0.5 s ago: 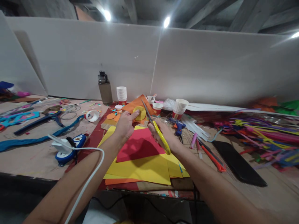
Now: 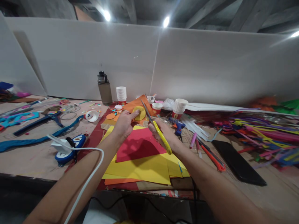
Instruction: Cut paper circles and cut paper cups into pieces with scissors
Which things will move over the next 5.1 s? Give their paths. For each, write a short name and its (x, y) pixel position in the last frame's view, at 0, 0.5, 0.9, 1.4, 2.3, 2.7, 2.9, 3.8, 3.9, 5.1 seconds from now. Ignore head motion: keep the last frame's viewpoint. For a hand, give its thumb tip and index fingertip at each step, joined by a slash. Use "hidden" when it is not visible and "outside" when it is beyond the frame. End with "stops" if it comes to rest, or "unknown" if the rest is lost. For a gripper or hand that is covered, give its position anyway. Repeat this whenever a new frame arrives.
yellow-handled scissors: (154, 123) (154, 124) (154, 125) (155, 124) (155, 126) (153, 127) (153, 128) (151, 130) (151, 130) (158, 125)
yellow circle template: (139, 113) (138, 114) (138, 114) (140, 116) (138, 117) (137, 117) (136, 118) (136, 122) (136, 122) (146, 126)
orange paper piece: (139, 106) (139, 106) (140, 106) (142, 107) (140, 109) (140, 110) (139, 111) (140, 116) (140, 116) (150, 128)
left hand: (141, 110)/(141, 108) (142, 111)/(141, 109) (142, 112)/(141, 108) (145, 114)/(143, 110) (141, 115)/(143, 111) (140, 116)/(142, 111) (139, 116)/(141, 112) (139, 121)/(140, 118) (139, 121)/(140, 118) (149, 131)/(152, 131)
right hand: (147, 127)/(152, 130) (147, 128)/(153, 131) (148, 129)/(153, 132) (149, 127)/(152, 131) (149, 129)/(155, 134) (148, 132)/(153, 135) (147, 132)/(153, 135) (147, 135)/(151, 137) (147, 135)/(151, 137) (153, 133)/(154, 121)

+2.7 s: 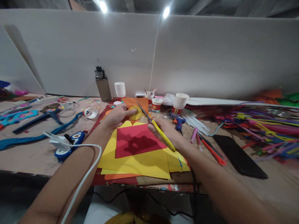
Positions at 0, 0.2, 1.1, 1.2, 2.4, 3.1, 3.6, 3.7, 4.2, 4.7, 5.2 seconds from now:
yellow-handled scissors: (153, 123) (152, 123) (151, 125) (151, 125) (158, 120) (171, 114) (165, 116) (161, 118) (153, 125) stops
yellow circle template: (135, 113) (135, 113) (135, 117) (135, 117) (145, 121) (151, 120) (144, 117) (140, 114) (129, 107) (132, 108) (138, 111)
orange paper piece: (138, 105) (138, 106) (139, 111) (139, 111) (149, 123) (158, 119) (150, 115) (147, 112) (133, 102) (136, 103) (144, 105)
left hand: (138, 111)/(141, 106) (138, 111)/(140, 107) (138, 116)/(139, 114) (138, 116)/(140, 114) (148, 127)/(151, 126) (155, 121)/(153, 118) (148, 116)/(145, 116) (144, 112)/(141, 112) (132, 104)/(127, 106) (135, 105)/(131, 107) (142, 109)/(141, 107)
right hand: (147, 127)/(153, 130) (147, 127)/(153, 131) (146, 130)/(150, 132) (146, 130)/(150, 132) (153, 128)/(153, 116) (158, 119)/(164, 111) (154, 121)/(158, 110) (153, 122)/(155, 112) (148, 130)/(151, 131) (148, 128)/(154, 132) (148, 127)/(152, 130)

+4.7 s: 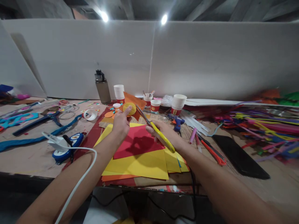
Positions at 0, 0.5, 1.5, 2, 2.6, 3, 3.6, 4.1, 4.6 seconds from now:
yellow circle template: (129, 109) (135, 112) (137, 114) stops
orange paper piece: (134, 103) (141, 105) (144, 108) stops
left hand: (133, 106)/(129, 107) (140, 109)/(139, 107) (142, 110)/(139, 112) stops

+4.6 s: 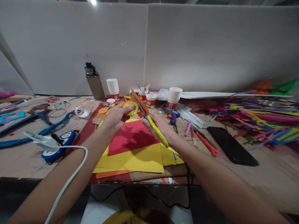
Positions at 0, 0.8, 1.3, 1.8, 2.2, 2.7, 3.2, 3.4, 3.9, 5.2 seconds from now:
yellow circle template: (131, 108) (128, 108) (128, 108) (131, 111) (131, 111) (131, 111) (129, 112) (129, 112) (131, 114) (129, 115)
orange paper piece: (140, 102) (138, 103) (138, 103) (141, 104) (141, 104) (140, 105) (139, 106) (140, 106) (141, 107) (141, 110)
left hand: (135, 106)/(132, 105) (133, 108)/(133, 104) (133, 108)/(131, 104) (137, 110)/(137, 105) (137, 111)/(137, 106) (136, 111)/(137, 106) (134, 113)/(135, 107) (134, 113)/(135, 107) (135, 114)/(137, 109) (135, 116)/(135, 111)
right hand: (141, 122)/(147, 125) (141, 124)/(148, 126) (141, 124)/(144, 126) (142, 124)/(147, 126) (142, 124)/(148, 127) (141, 124)/(147, 127) (141, 125)/(148, 128) (142, 125)/(148, 128) (142, 125)/(148, 129) (141, 128)/(147, 130)

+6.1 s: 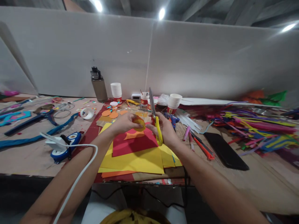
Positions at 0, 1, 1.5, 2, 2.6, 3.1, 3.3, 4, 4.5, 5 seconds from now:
yellow-handled scissors: (156, 117) (157, 110) (151, 117) (146, 119) (146, 119) (146, 119) (146, 119) stops
yellow circle template: (139, 123) (142, 117) (134, 111) stops
left hand: (143, 127)/(144, 126) (145, 116)/(142, 117) (137, 109)/(132, 109) (135, 107)/(130, 108) (135, 108)/(132, 108) stops
right hand: (146, 126)/(148, 117) (146, 116)/(150, 110) (142, 121)/(143, 115) (140, 122)/(141, 122) (140, 122)/(141, 124) (139, 123)/(142, 125) (139, 123)/(142, 125) (140, 124)/(144, 125) (141, 123)/(146, 126) (143, 122)/(143, 124)

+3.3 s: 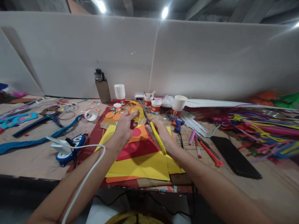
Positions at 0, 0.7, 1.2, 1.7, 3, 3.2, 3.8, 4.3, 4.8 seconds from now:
left hand: (140, 112)/(136, 111) (141, 112)/(137, 111) (140, 112)/(138, 110) (141, 112)/(138, 111) (142, 115)/(140, 112) stops
right hand: (144, 127)/(147, 129) (145, 128)/(148, 129) (146, 128)/(150, 130) (148, 126)/(147, 128) (148, 127)/(150, 130) (148, 127)/(148, 128) (148, 128)/(147, 127) (148, 127)/(151, 131) (148, 128)/(152, 132)

